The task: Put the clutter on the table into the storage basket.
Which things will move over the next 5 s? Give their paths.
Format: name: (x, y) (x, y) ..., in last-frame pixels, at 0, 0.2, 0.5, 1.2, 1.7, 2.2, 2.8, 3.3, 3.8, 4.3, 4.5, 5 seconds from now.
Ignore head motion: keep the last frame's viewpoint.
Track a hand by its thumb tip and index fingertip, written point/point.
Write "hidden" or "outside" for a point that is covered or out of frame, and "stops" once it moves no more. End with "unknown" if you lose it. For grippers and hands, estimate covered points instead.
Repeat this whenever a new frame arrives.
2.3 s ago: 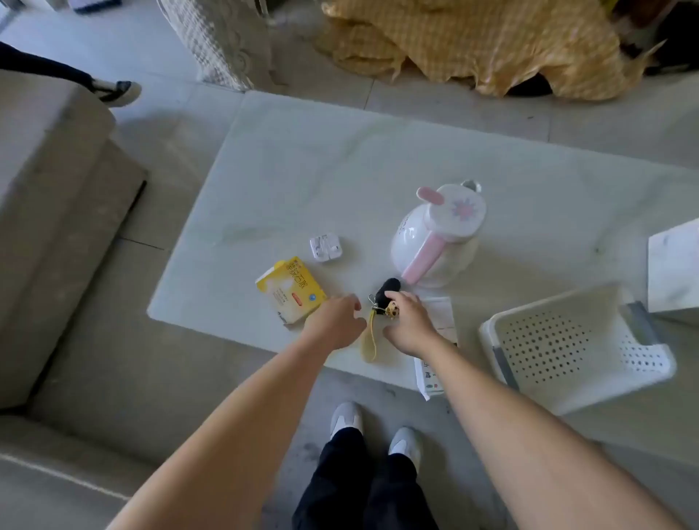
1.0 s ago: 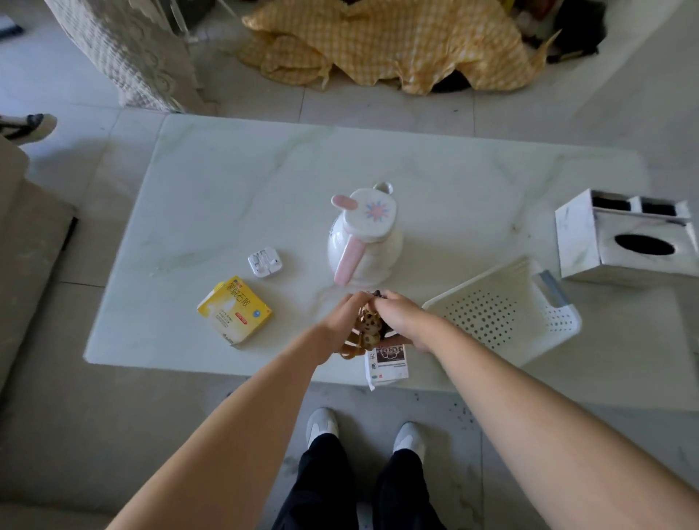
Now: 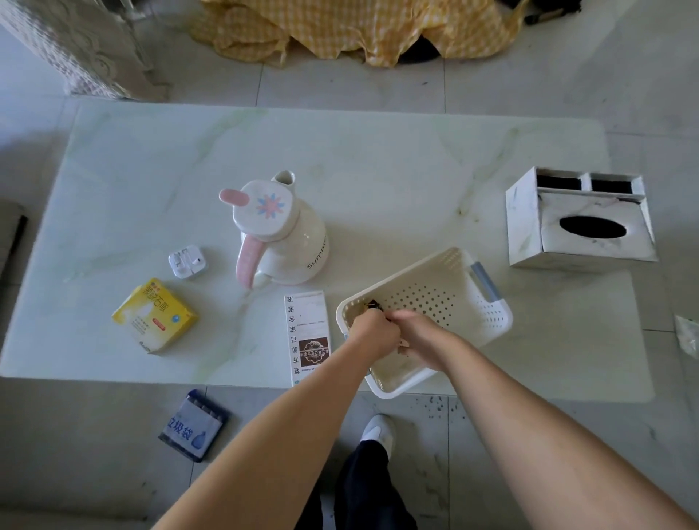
key bunch with black fob and yellow strap: (375, 307) (382, 326) stops
white carton with brown label: (309, 335) (309, 335) (309, 335) (275, 350) (366, 293) (470, 286) (454, 263) (459, 273) stops
yellow box: (154, 316) (154, 316) (154, 316) (154, 316) (154, 316) (154, 316) (154, 316) (154, 316) (161, 311) (209, 340) (243, 342) (407, 323)
left hand: (384, 331)/(389, 337) (368, 307)/(368, 326) (290, 336)/(294, 344) (277, 328)/(284, 371) (377, 277)/(370, 312) (477, 292)/(476, 310) (466, 262)/(467, 271) (332, 304)/(336, 312) (124, 320)/(115, 331) (149, 318)/(163, 331) (190, 328)/(211, 346) (371, 298)/(379, 296)
right hand: (388, 318)/(380, 329) (388, 291)/(378, 294) (310, 333)/(301, 341) (273, 351)/(282, 327) (378, 288)/(389, 271) (479, 281)/(500, 247) (463, 271)/(480, 232) (327, 286)/(323, 289) (166, 319)/(182, 292) (166, 332)/(194, 319) (200, 332)/(214, 323) (400, 329)/(410, 311)

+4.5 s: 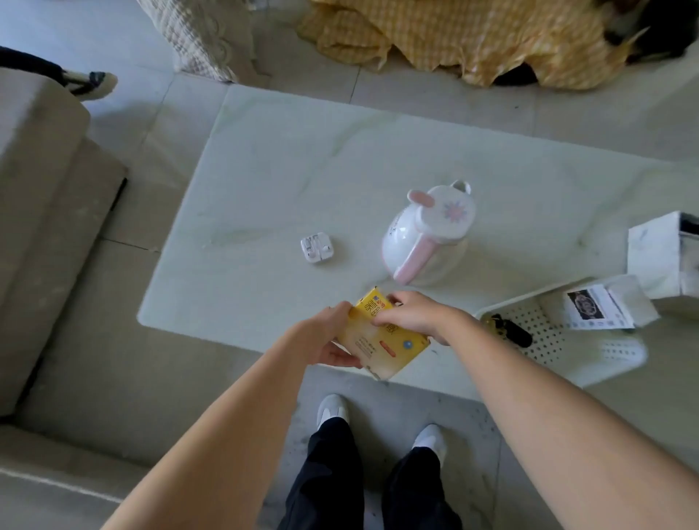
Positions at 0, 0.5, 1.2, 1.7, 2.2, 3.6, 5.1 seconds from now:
yellow box: (381, 334) (581, 356) (607, 361) (613, 362) stops
small white earphone case: (317, 248) (317, 248) (317, 248) (317, 248) (317, 248) (403, 337) (513, 375)
left hand: (350, 313)/(360, 333) (545, 320)/(550, 320) (589, 350)/(582, 371) (613, 374)/(583, 364) (551, 338)/(555, 344) (406, 323)/(396, 321) (515, 364)/(498, 352)
right hand: (372, 319)/(374, 312) (591, 357)/(598, 342) (639, 373)/(634, 337) (633, 363)/(640, 338) (580, 340)/(581, 356) (397, 329)/(400, 326) (539, 370)/(522, 359)

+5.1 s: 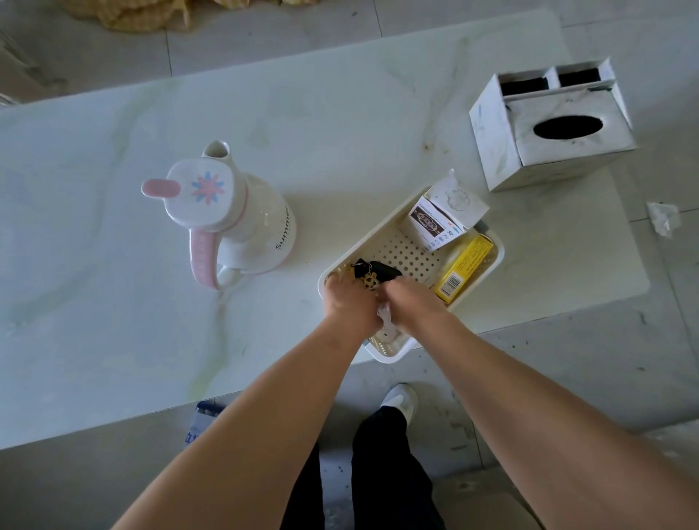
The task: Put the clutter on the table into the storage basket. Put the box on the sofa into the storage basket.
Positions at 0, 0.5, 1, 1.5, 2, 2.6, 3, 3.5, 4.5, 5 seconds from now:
key bunch with black fob and yellow strap: (370, 278) (370, 278) (363, 263) (366, 266) (359, 313) stops
small white earphone case: (386, 319) (376, 310) (380, 308) (383, 296) hidden hidden hidden hidden hidden hidden
green and white medicine box: hidden hidden hidden hidden hidden outside outside outside outside (138, 504)
left hand: (377, 310)/(364, 303) (360, 312)/(359, 287) (365, 301)/(370, 273) (369, 291)/(369, 278) (291, 298)/(291, 306) outside outside outside outside outside/(106, 527)
right hand: (401, 304)/(387, 299) (376, 315)/(383, 294) (386, 310)/(384, 302) (387, 295)/(379, 296) (336, 294)/(339, 303) outside outside outside outside outside

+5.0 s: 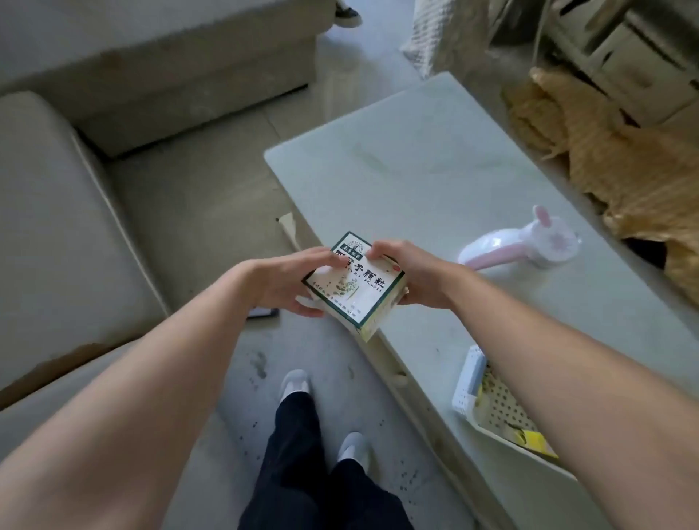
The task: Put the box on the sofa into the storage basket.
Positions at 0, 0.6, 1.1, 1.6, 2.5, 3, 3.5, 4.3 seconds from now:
green and white medicine box: (356, 283) (577, 433) (564, 407) (572, 423) (549, 411) (544, 417) (544, 414) (550, 427)
white perforated storage basket: (511, 413) (511, 413) (511, 413) (511, 413) (511, 413) (511, 413) (511, 413) (534, 432)
left hand: (347, 265)/(349, 270) (601, 434)/(610, 418) (575, 410)/(604, 378) (586, 416)/(616, 404) (567, 392)/(573, 382) (561, 411)/(569, 390) (564, 409)/(576, 387) (552, 404)/(566, 384)
right hand: (366, 257)/(359, 269) (632, 450)/(616, 426) (599, 423)/(616, 402) (589, 425)/(626, 439) (569, 444)/(584, 421) (561, 444)/(602, 459) (561, 438)/(581, 440) (608, 473)/(615, 472)

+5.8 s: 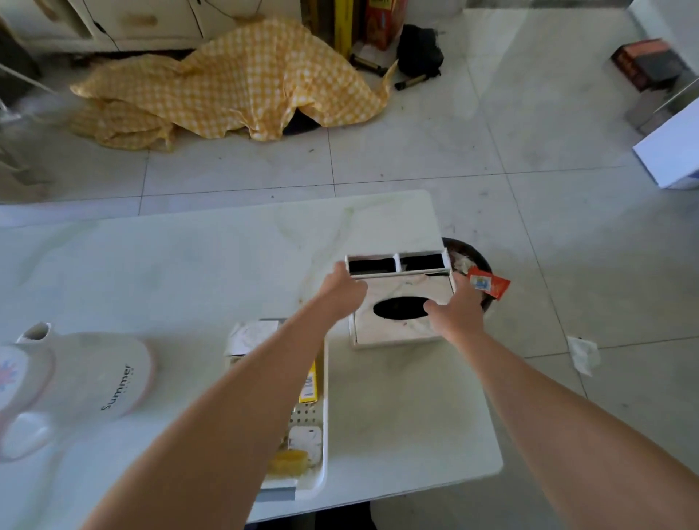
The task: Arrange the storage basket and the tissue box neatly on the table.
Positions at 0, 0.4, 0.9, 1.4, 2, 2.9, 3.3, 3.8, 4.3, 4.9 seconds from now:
white perforated storage basket: (286, 421) (286, 421) (286, 421) (286, 421) (347, 387) (413, 254) stops
marble-patterned tissue box: (401, 299) (399, 289) (308, 238) (288, 239) (288, 239) (288, 239) (288, 239) (293, 240) (316, 242) (322, 242)
left hand: (357, 282)/(349, 265) (364, 281)/(363, 284) (272, 238)/(271, 229) (240, 305)/(248, 321) (296, 330)/(297, 327) (377, 242)/(383, 218) (322, 190)/(327, 182) (246, 251)/(245, 238) (266, 254)/(264, 238) (280, 262)/(269, 236)
right hand: (427, 302)/(455, 273) (427, 298)/(437, 285) (334, 253)/(338, 243) (336, 293)/(332, 318) (381, 330)/(384, 340) (443, 217)/(445, 192) (410, 164)/(404, 163) (328, 235)/(338, 212) (361, 229)/(371, 225) (354, 244)/(364, 232)

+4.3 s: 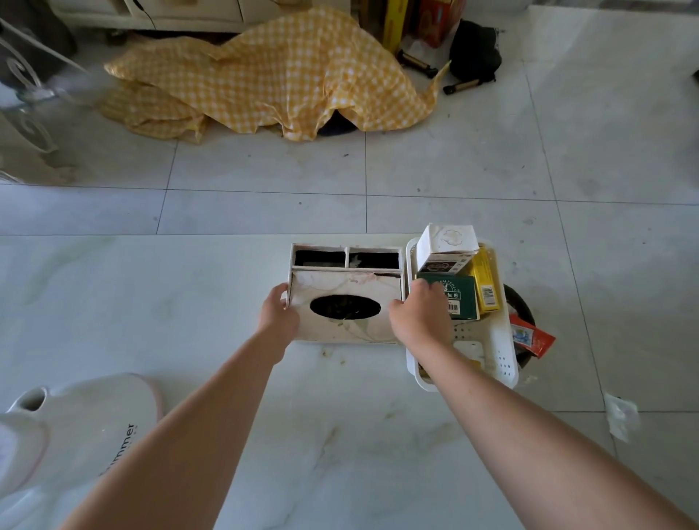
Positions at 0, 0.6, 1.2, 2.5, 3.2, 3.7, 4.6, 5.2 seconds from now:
white and pink thermos jug: (60, 437) (60, 437) (60, 437) (109, 399) (268, 383) (333, 380) (346, 382) (348, 376)
left hand: (289, 307)/(288, 284) (304, 320)/(294, 283) (241, 364)/(250, 347) outside/(22, 478) (197, 441)/(213, 460) (283, 418)/(301, 418) (302, 386)/(300, 404) (307, 375)/(305, 390)
right hand: (402, 297)/(414, 290) (392, 313)/(404, 294) (288, 368)/(283, 361) outside (206, 449)/(193, 462) (319, 446)/(309, 452) (354, 432)/(369, 395) (358, 427)/(366, 391)

